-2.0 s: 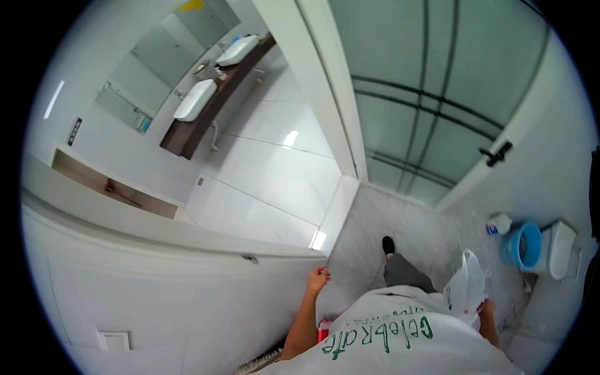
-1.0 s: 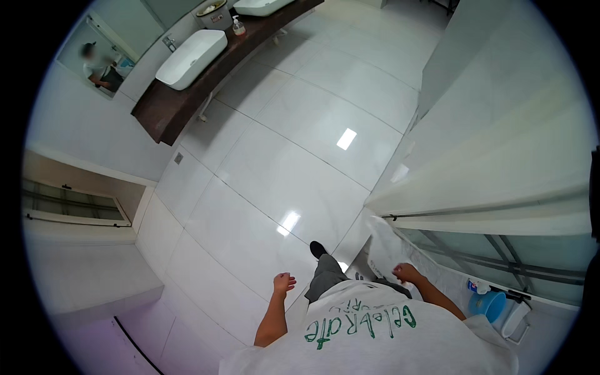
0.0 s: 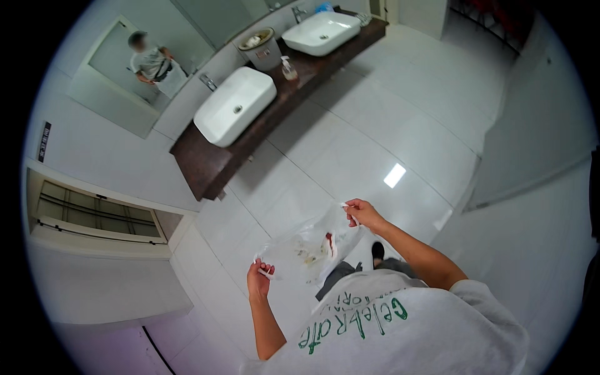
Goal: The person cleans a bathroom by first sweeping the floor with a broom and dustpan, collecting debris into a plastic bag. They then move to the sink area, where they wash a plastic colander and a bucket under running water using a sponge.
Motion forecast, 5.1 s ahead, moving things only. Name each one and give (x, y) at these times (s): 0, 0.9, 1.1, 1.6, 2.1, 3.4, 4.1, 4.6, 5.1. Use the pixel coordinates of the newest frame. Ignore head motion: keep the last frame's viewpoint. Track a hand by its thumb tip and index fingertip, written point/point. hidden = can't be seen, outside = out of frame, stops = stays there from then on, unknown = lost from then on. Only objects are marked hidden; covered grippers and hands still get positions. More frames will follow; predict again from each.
white plastic bag: (307, 251) (202, 74) (206, 57) (219, 37) (218, 37) (183, 71) (152, 131) (163, 147) (160, 162)
beige plastic colander: (256, 40) (256, 40) (256, 40) (253, 40) (253, 39) (208, 145) (189, 178) (209, 183) (164, 161)
left hand: (258, 260)/(260, 259) (156, 81)/(152, 83) (161, 58)/(155, 63) (173, 37)/(166, 44) (174, 34)/(165, 42) (148, 73)/(144, 79) (132, 137)/(134, 135) (149, 155)/(151, 154) (121, 174)/(123, 176)
right hand: (345, 208)/(344, 208) (271, 44)/(271, 45) (262, 45)/(261, 43) (262, 43)/(264, 41) (261, 36)/(260, 36) (195, 112)/(197, 120) (177, 147)/(176, 154) (192, 152)/(196, 158) (157, 122)/(163, 123)

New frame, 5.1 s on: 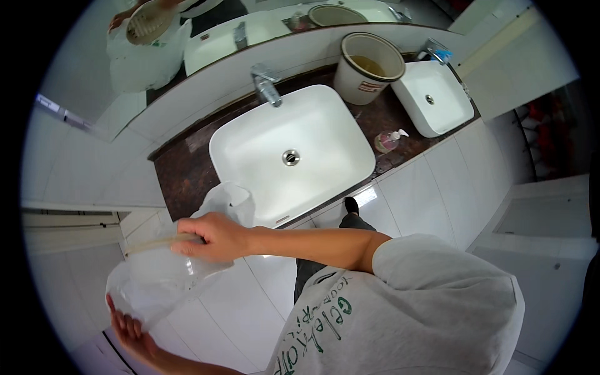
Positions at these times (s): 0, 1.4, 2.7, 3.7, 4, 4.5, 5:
white plastic bag: (169, 270) (341, 252) hidden hidden hidden hidden hidden
beige plastic colander: (167, 249) (421, 105) (401, 126) (401, 126) (397, 119) (407, 117) (407, 110)
dark grey scouring cloth: hidden hidden hidden (452, 77) (446, 81) (424, 79) (426, 86)
left hand: (110, 315)/(105, 298) (333, 296)/(334, 296) (396, 177)/(397, 178) (429, 105)/(419, 106) (416, 90)/(410, 91) (433, 80)/(424, 84) (429, 75)/(420, 75)
right hand: (182, 252)/(195, 245) (438, 114)/(439, 111) (423, 76)/(420, 77) (454, 78)/(453, 75) (447, 79)/(445, 76) (429, 85)/(426, 80) (428, 80)/(424, 82)

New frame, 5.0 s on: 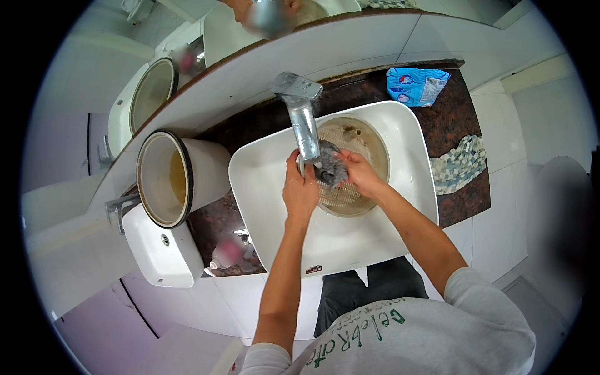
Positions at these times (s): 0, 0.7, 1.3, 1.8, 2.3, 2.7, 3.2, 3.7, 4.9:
beige plastic colander: (347, 167) (354, 174) (353, 172) (371, 158) (387, 154) (366, 164) (350, 165) (356, 147) (375, 184)
dark grey scouring cloth: (330, 164) (361, 181) (347, 180) (332, 200) (337, 165) (341, 135) (330, 158) (337, 162) hidden
left hand: (307, 162)/(298, 154) (305, 175)/(299, 168) (300, 175)/(292, 167) (310, 169)/(299, 160) (326, 161)/(311, 147) (322, 163)/(315, 155) (313, 167)/(306, 154) (318, 151)/(310, 137) (302, 182)/(300, 171)
right hand: (338, 153)/(330, 155) (368, 177)/(367, 191) (362, 175)/(360, 172) (326, 180)/(317, 168) (330, 157)/(326, 146) (329, 154)/(328, 143) (328, 189)/(322, 182) (336, 198)/(329, 183) (372, 190)/(375, 190)

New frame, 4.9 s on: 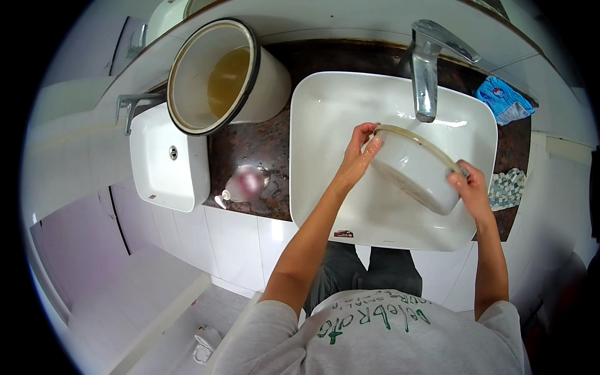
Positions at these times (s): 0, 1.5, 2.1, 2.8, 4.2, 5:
beige plastic colander: (416, 169) (407, 141) (286, 147) (189, 143) (242, 193) (265, 166)
dark grey scouring cloth: hidden (428, 163) (355, 182) (324, 166) (445, 213) (423, 220)
left hand: (377, 136)/(371, 125) (361, 121)/(370, 143) (214, 176)/(235, 160) (130, 226)/(127, 197) (229, 239)/(227, 229) (280, 198)/(277, 189)
right hand: (445, 176)/(444, 177) (413, 183)/(417, 167) (342, 208)/(337, 196) (315, 187)/(308, 167) (436, 228)/(434, 211) (412, 236)/(405, 228)

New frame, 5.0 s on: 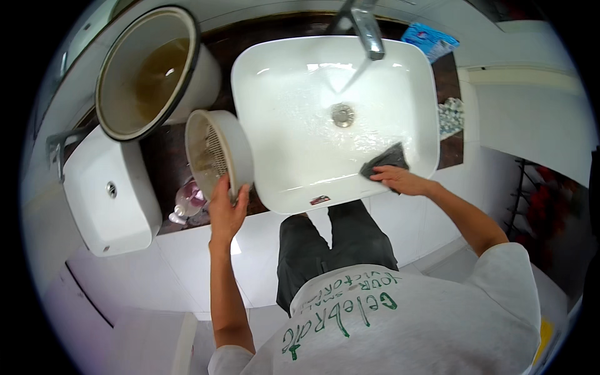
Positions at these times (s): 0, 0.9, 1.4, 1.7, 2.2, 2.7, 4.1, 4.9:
beige plastic colander: (218, 157) (235, 200) stops
grey bucket with black rim: (156, 75) (156, 75) (156, 76) (148, 90) (158, 111) (172, 116) (182, 96) (174, 86)
dark grey scouring cloth: (385, 164) (361, 75) (331, 139) (317, 86) (356, 120) (395, 68) (387, 92) (351, 93)
left hand: (244, 187)/(237, 180) (211, 219)/(209, 207) (131, 123)/(129, 122) (131, 134)/(125, 133) (117, 136)/(112, 124) (128, 125)/(122, 120) (200, 72)/(191, 59) (287, 60)/(285, 45)
right hand: (382, 182)/(371, 178) (348, 99)/(343, 81) (331, 167)/(316, 156) (317, 120)/(303, 104) (354, 134)/(344, 126) (399, 70)/(406, 66) (386, 113)/(383, 98) (357, 71)/(351, 76)

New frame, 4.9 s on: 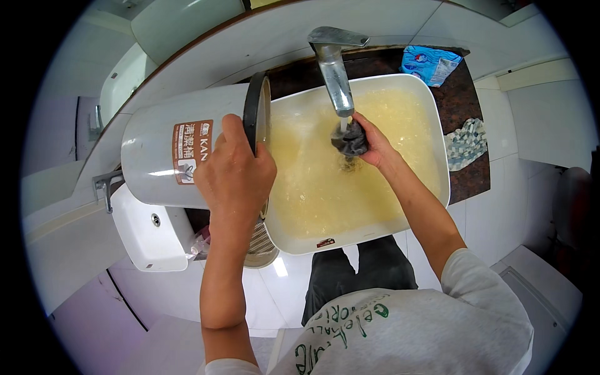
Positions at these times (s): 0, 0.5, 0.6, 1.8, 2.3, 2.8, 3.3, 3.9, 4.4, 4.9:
grey bucket with black rim: (195, 147) (202, 146) (212, 143) (312, 166) (328, 187) (319, 182) (303, 183) (308, 184) (308, 182) (303, 182)
dark grey scouring cloth: (350, 139) (362, 142) (362, 142) (312, 164) hidden hidden hidden hidden hidden hidden
left hand: (251, 144)/(241, 137) (232, 139)/(218, 135) (203, 137)/(190, 134) (261, 155)/(250, 158) (290, 186)/(274, 181) (277, 176)/(263, 173) (273, 175)/(255, 166) (263, 166)/(249, 160) (261, 163)/(246, 157) (271, 164)/(251, 161)
right hand: (353, 115)/(348, 122) (366, 125)/(355, 128) (368, 124)/(357, 127) (324, 175)/(304, 160) (300, 214)/(292, 205) (293, 216)/(286, 206) (268, 224)/(264, 214) (260, 202)/(259, 193) (278, 243)/(272, 233) (320, 235)/(316, 222)

